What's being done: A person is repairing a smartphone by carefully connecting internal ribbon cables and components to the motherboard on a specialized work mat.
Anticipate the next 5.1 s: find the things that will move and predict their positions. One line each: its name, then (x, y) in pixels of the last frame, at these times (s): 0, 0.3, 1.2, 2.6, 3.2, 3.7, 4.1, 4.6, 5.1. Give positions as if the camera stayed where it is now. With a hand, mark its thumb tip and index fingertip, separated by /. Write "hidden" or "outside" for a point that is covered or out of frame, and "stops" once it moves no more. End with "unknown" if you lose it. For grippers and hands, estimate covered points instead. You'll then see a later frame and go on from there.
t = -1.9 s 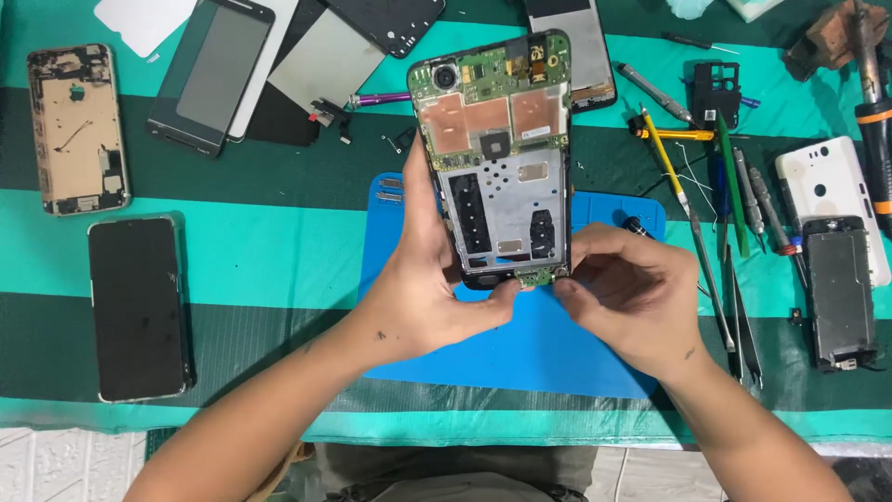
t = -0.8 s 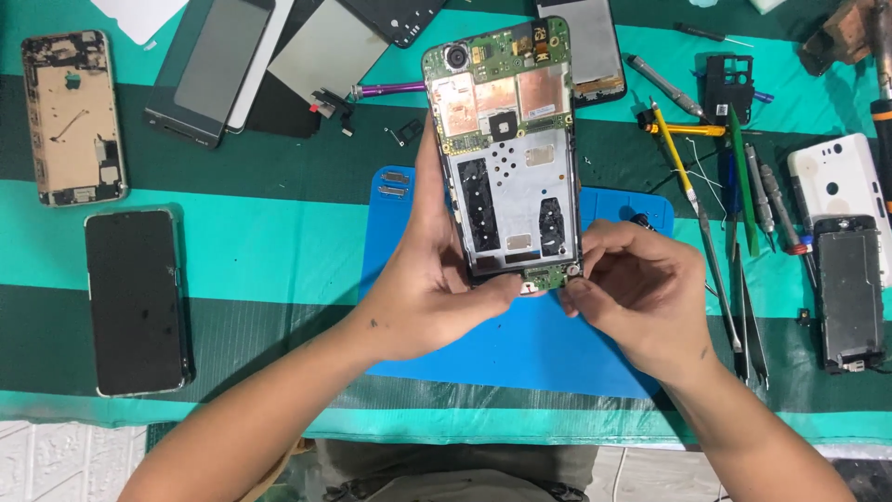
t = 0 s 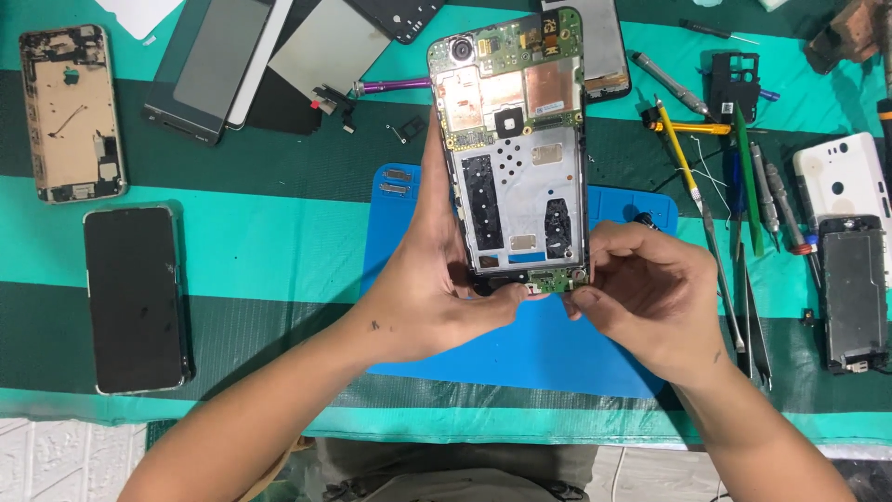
opened smartphone with exposed motherboard: (511, 145) (510, 145) (517, 153) (530, 162) (530, 165) (537, 168) (540, 167) (549, 175) (544, 167)
small green charging port board: (551, 283) (547, 281) (551, 294) (547, 304) (545, 308) (550, 309) (545, 302) stops
left hand: (533, 288)/(440, 104) (529, 292)/(440, 108) (529, 305)/(450, 98) (520, 308)/(461, 100) (519, 317)/(466, 101) (530, 316)/(464, 103) (533, 306)/(461, 106) (538, 307)/(476, 114) (540, 313)/(473, 110)
right hand: (575, 293)/(580, 263) (584, 287)/(580, 260) (580, 311)/(582, 257) (580, 314)/(580, 274) (582, 315)/(579, 274) (582, 325)/(581, 278) (571, 316)/(573, 277) (553, 308)/(568, 297) (559, 303)/(565, 288)

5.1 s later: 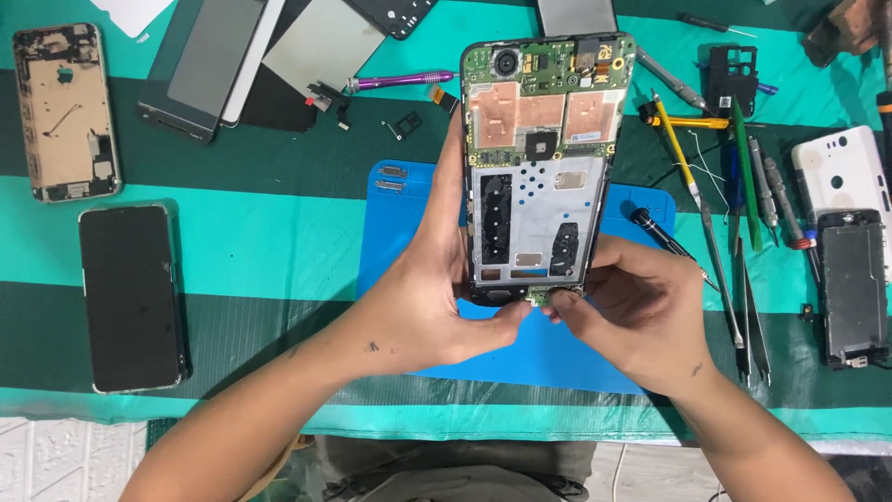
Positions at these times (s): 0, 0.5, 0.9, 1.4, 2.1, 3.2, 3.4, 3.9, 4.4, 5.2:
opened smartphone with exposed motherboard: (539, 163) (540, 168) (533, 165) (539, 162) (367, 234) (412, 285) stops
small green charging port board: (541, 296) (534, 294) (541, 297) (541, 305) (420, 324) (429, 367) (429, 367) (426, 363) (426, 372) (437, 383)
black precision screwdriver: (668, 243) (668, 243) (668, 243) (668, 243) (668, 243) (677, 245) (677, 283) (469, 438) (448, 414) (507, 379)
left hand: (536, 310)/(467, 105) (529, 291)/(467, 111) (518, 286)/(464, 109) (525, 320)/(466, 106) (400, 354)/(297, 190) (410, 387)/(364, 273) (408, 385)/(371, 278) (407, 379)/(412, 331) (405, 380)/(410, 346) (413, 398)/(415, 385)
right hand: (556, 300)/(562, 284) (541, 302)/(553, 292) (558, 300)/(562, 285) (561, 310)/(568, 293) (645, 286)/(640, 246) (689, 262)/(682, 234) (686, 299)/(689, 272) (441, 419)/(442, 369) (452, 405)/(446, 368) (509, 401)/(518, 347)

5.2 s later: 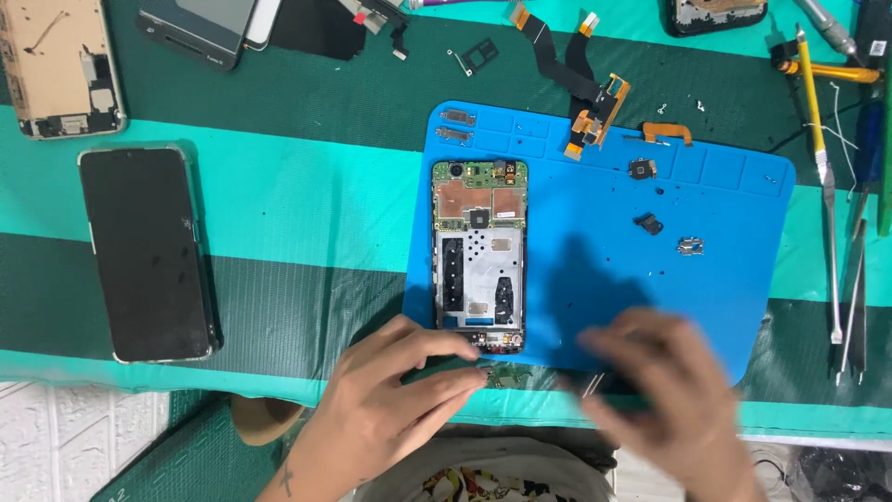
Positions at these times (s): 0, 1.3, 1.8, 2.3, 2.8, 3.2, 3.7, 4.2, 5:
small green charging port board: (506, 375) (498, 402) (497, 394) (497, 364) (505, 357) (497, 352) (497, 350) stops
black precision screwdriver: (599, 382) (786, 246) stops
left hand: (478, 390)/(483, 377) (474, 418)/(475, 408) (468, 401)/(473, 392) (473, 385)/(479, 369) (472, 379)/(475, 361) (476, 373)/(478, 347) (474, 373)/(477, 351) (473, 370)/(480, 347) (474, 365)/(480, 344)
right hand: (579, 393)/(592, 335) (535, 427)/(518, 407) (538, 426)/(519, 408) (524, 395)/(517, 367) (534, 391)/(528, 365) (522, 380)/(518, 354) (522, 380)/(520, 355) (524, 378)/(513, 355) (523, 378)/(526, 350)

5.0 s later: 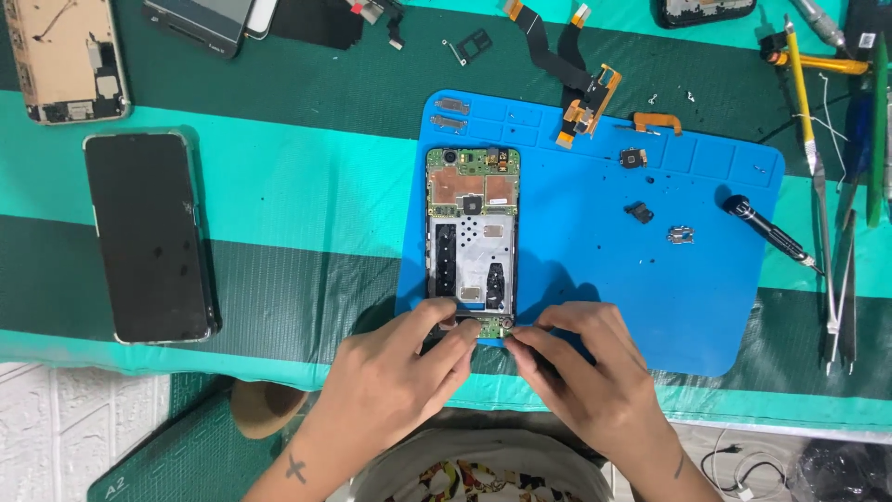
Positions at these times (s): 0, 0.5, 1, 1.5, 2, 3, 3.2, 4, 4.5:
black precision screwdriver: (775, 234) (775, 234) (775, 234) (775, 234) (775, 234) (768, 234) (759, 231) (833, 239) outside
left hand: (466, 350)/(471, 328) (463, 347)/(476, 328) (468, 346)/(478, 325) (472, 344)/(478, 323) (470, 348)/(482, 317) (416, 278)/(411, 246) (477, 183)/(472, 181) (462, 130)/(493, 162) (571, 290)/(574, 277)
right hand: (514, 362)/(516, 334) (518, 358)/(519, 339) (515, 359)/(513, 332) (510, 362)/(516, 319) (500, 351)/(502, 320) (769, 257)/(782, 228) (767, 254)/(777, 223) (819, 244)/(848, 219) (874, 343)/outside

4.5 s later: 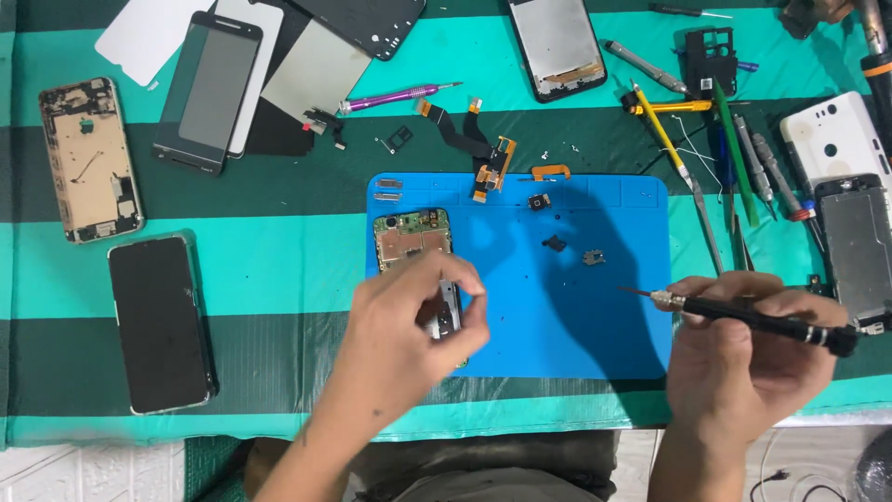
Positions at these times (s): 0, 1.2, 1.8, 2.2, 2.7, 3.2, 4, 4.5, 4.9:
black precision screwdriver: (746, 317) (611, 434) (602, 428) (592, 419) (585, 425) (586, 436) (580, 444) (572, 438) (572, 429)
left hand: (483, 311)/(476, 299) (503, 360)/(496, 340) (501, 367)/(491, 347) (499, 370)/(488, 339) (478, 372)/(474, 358) (478, 383)/(478, 373) (474, 390)/(478, 384) (472, 378)/(473, 369) (447, 388)/(440, 362)
right hand: (726, 318)/(765, 306) (605, 438)/(657, 446) (598, 428)/(649, 433) (593, 420)/(633, 419) (579, 424)/(628, 422) (567, 421)/(625, 438) (566, 443)/(622, 452) (571, 433)/(615, 434) (569, 433)/(616, 416)

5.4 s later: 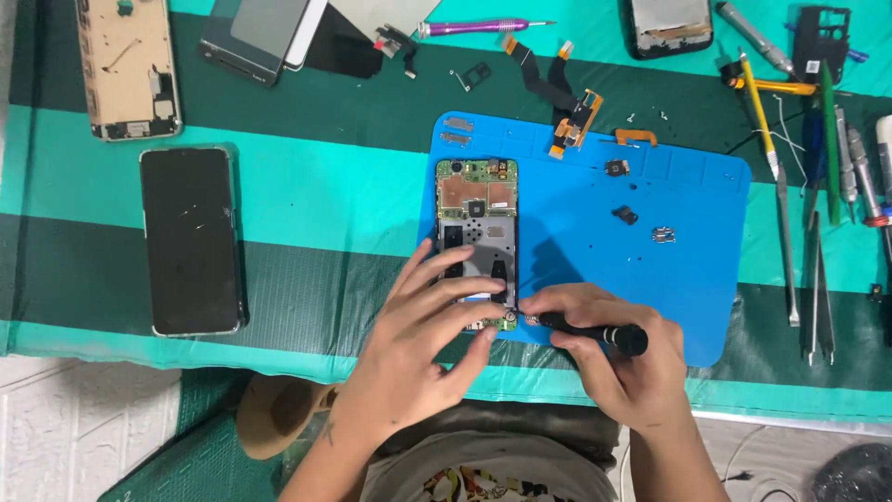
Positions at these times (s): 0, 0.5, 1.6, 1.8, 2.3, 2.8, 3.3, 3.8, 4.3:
small green charging port board: (493, 322) (501, 320) (499, 318) (496, 319) (482, 319) (466, 320) (466, 320) (463, 319) (484, 315)
black precision screwdriver: (585, 329) (564, 323) (571, 337) (570, 337) (554, 346) (524, 342) (518, 342) (496, 343) (492, 331)
left hand: (494, 329)/(505, 319) (494, 331)/(490, 317) (493, 334)/(491, 317) (493, 333)/(492, 314) (484, 337)/(482, 312) (481, 334)/(474, 316) stops
right hand: (574, 340)/(575, 319) (554, 334)/(553, 311) (562, 348)/(555, 328) (560, 348)/(554, 330) (543, 354)/(536, 333) (511, 350)/(507, 331) (505, 352)/(504, 333) (476, 373)/(490, 324) (481, 372)/(481, 337)

